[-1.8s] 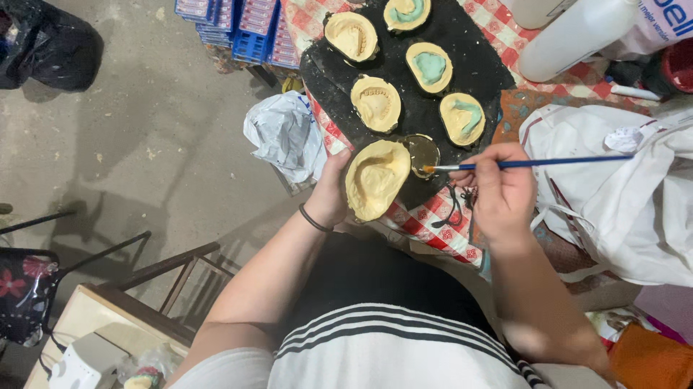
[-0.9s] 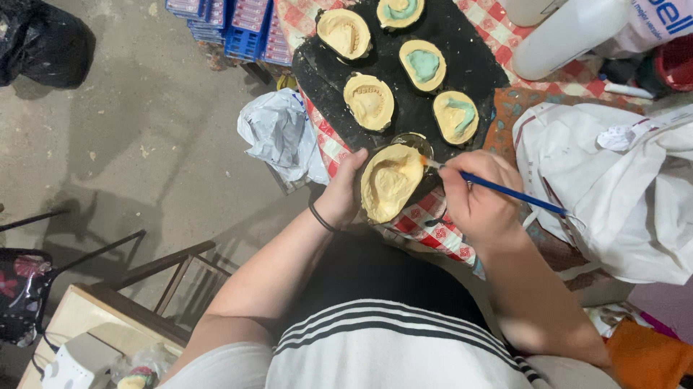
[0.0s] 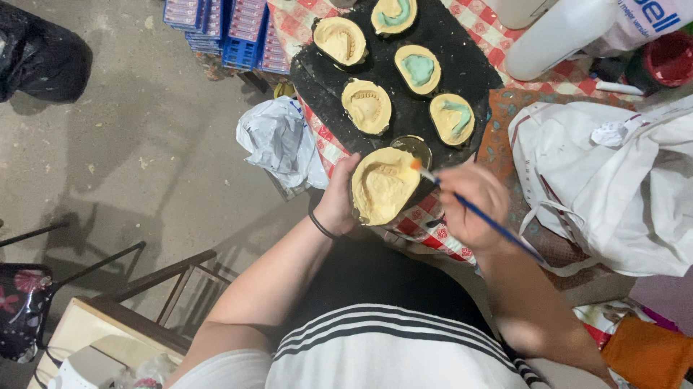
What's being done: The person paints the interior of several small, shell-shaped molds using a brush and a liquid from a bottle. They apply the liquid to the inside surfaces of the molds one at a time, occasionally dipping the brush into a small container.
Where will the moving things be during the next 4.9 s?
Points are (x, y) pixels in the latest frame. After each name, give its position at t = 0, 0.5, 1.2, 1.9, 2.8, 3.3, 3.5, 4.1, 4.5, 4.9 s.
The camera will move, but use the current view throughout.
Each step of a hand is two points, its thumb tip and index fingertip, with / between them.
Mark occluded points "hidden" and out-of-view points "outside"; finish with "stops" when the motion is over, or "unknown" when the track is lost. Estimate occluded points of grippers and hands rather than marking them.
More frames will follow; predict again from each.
blue-handled paintbrush: (476, 212) (458, 228) (432, 192) (483, 210) (468, 224) (477, 239) (454, 257) (492, 196) (452, 262) (435, 257)
yellow plaster dental mold: (384, 186) (377, 182) (350, 170) (367, 181) (379, 184) stops
left hand: (361, 152)/(389, 165) (354, 152)/(383, 155) (315, 147)/(350, 140) (337, 149)/(375, 150) (354, 149)/(388, 159) (354, 148)/(390, 155) (355, 149)/(387, 155) (355, 163)/(379, 165) (346, 157)/(375, 155) (345, 157)/(382, 149)
right hand: (443, 191)/(440, 183) (428, 216)/(423, 211) (408, 186)/(406, 182) (440, 193)/(430, 193) (431, 208)/(413, 215) (435, 216)/(423, 217) (412, 235)/(411, 233) (445, 181)/(433, 184) (405, 235)/(400, 232) (400, 233)/(394, 235)

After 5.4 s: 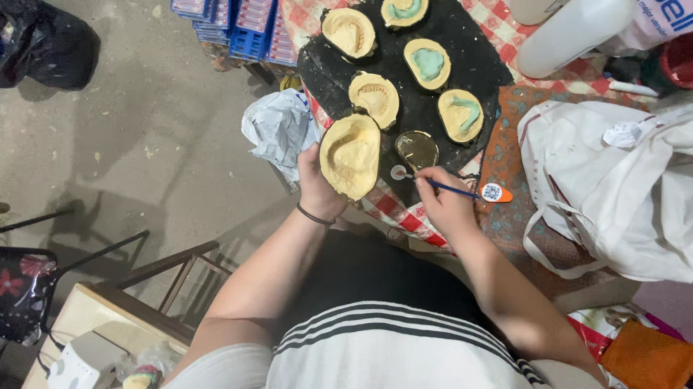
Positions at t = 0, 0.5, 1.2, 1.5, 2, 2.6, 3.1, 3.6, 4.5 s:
blue-handled paintbrush: (442, 186) (434, 186) (465, 215) (448, 228) (455, 223) (467, 168) (486, 169) (499, 195) (441, 220)
yellow plaster dental mold: (350, 157) (357, 157) (368, 164) (370, 168) (372, 171) (384, 186) (389, 186) (385, 182) (383, 191)
left hand: (313, 144)/(349, 128) (322, 144)/(357, 126) (329, 144)/(375, 130) (330, 144)/(373, 134) (337, 145)/(376, 137) (356, 155)/(393, 153) (359, 155)/(397, 155) (355, 151)/(392, 151) (360, 157)/(394, 166)
right hand: (419, 179)/(416, 176) (414, 180)/(413, 176) (423, 207)/(410, 204) (406, 213)/(401, 224) (407, 209)/(395, 208) (421, 144)/(413, 159) (438, 144)/(435, 153) (451, 163)/(446, 164) (398, 197)/(398, 193)

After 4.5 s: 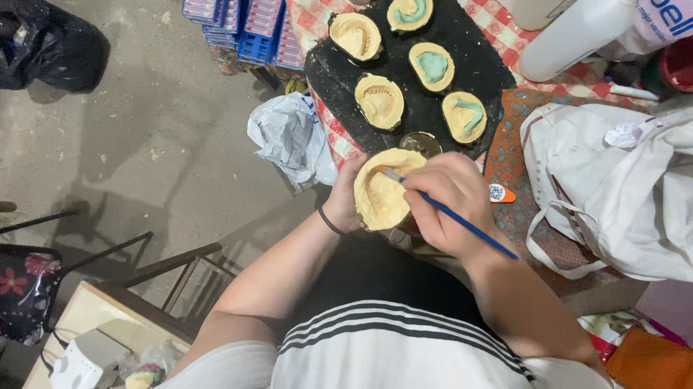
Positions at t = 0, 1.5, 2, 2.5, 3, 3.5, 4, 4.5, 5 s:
blue-handled paintbrush: (446, 212) (460, 231) (439, 215) (438, 187) (440, 150) (460, 144) (488, 149) (490, 193) (489, 218)
yellow plaster dental mold: (388, 189) (392, 183) (398, 176) (399, 177) (398, 181) (396, 186) (397, 184) (398, 179) (402, 177)
left hand: (366, 155)/(399, 165) (366, 151)/(403, 156) (376, 151)/(395, 153) (377, 149)/(395, 154) (377, 149)/(402, 155) (376, 153)/(405, 160) (372, 153)/(405, 162) (375, 148)/(409, 155) (379, 142)/(410, 153)
right hand: (404, 190)/(405, 186) (415, 212)/(412, 221) (408, 194)/(410, 200) (403, 172)/(407, 181) (403, 146)/(410, 159) (418, 137)/(418, 157) (444, 140)/(441, 157) (446, 173)/(439, 186) (437, 197)/(435, 207)

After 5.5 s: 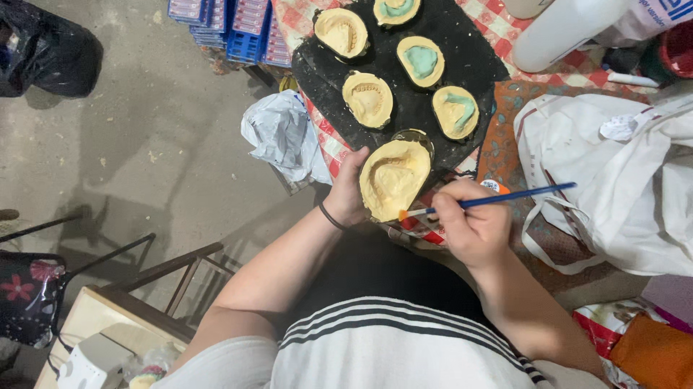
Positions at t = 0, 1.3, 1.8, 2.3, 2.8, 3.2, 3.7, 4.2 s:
blue-handled paintbrush: (488, 200) (488, 215) (506, 214) (452, 212) (460, 221) (481, 198) (462, 176) (457, 179)
yellow plaster dental mold: (394, 180) (399, 191) (395, 195) (388, 221) (395, 222) (424, 173) (421, 137) (411, 142)
left hand: (368, 146)/(402, 156) (377, 151)/(414, 165) (372, 160)/(402, 169) (380, 186)/(392, 201) (395, 188)/(402, 202) (349, 171)/(363, 191) (318, 185)/(317, 181) (331, 187)/(330, 179)
right hand: (438, 192)/(436, 209) (448, 197)/(439, 186) (461, 189)/(457, 187) (421, 206)/(424, 200) (425, 219)/(437, 211) (449, 188)/(466, 184) (443, 164)/(453, 165) (439, 167)/(448, 168)

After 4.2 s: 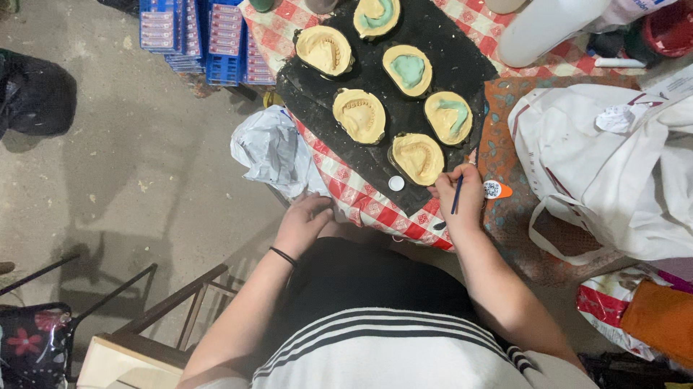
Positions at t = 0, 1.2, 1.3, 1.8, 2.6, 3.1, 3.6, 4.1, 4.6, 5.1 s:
blue-handled paintbrush: (459, 186) (461, 187) (459, 185) (383, 133) (374, 149) (362, 160) (424, 212) (413, 217) (445, 213) (393, 157)
yellow plaster dental mold with tooth marks: (360, 116) (360, 116) (360, 116) (365, 137) (361, 160) (302, 154) (327, 168) (335, 172) (328, 164) (321, 171)
left hand: (334, 209)/(332, 200) (338, 233)/(337, 224) (330, 235)/(330, 227) (311, 232)/(312, 219) (327, 168)/(330, 160) (265, 130)/(318, 132) (298, 144)/(341, 152) (302, 148)/(343, 150) (299, 135)/(352, 140) (285, 132)/(341, 148)
right hand: (440, 175)/(449, 176) (435, 178)/(451, 177) (436, 176)/(455, 174) (356, 167)/(380, 127) (343, 181)/(371, 144) (340, 157)/(358, 126) (412, 198)/(410, 190) (404, 205)/(399, 196) (427, 200)/(427, 190) (347, 148)/(344, 143)

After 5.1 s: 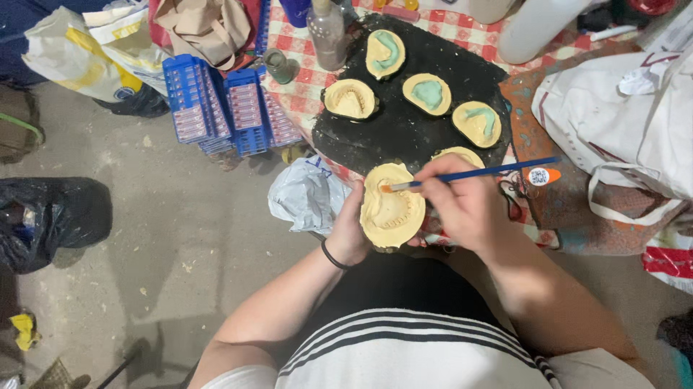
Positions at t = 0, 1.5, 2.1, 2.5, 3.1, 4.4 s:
blue-handled paintbrush: (472, 174) (449, 155) (490, 166) (518, 176) (471, 214) (444, 237)
yellow plaster dental mold with tooth marks: (392, 205) (383, 217) (383, 210) (376, 203) (386, 205) (390, 205)
left hand: (355, 180)/(404, 179) (349, 192)/(395, 191) (349, 186)/(394, 184) (345, 182)/(390, 181) (353, 183)/(397, 183) (354, 182)/(391, 178)
right hand: (426, 178)/(420, 175) (412, 162)/(409, 167) (453, 168)/(443, 177) (486, 172)/(482, 173) (455, 206)/(452, 201) (402, 229)/(397, 231)

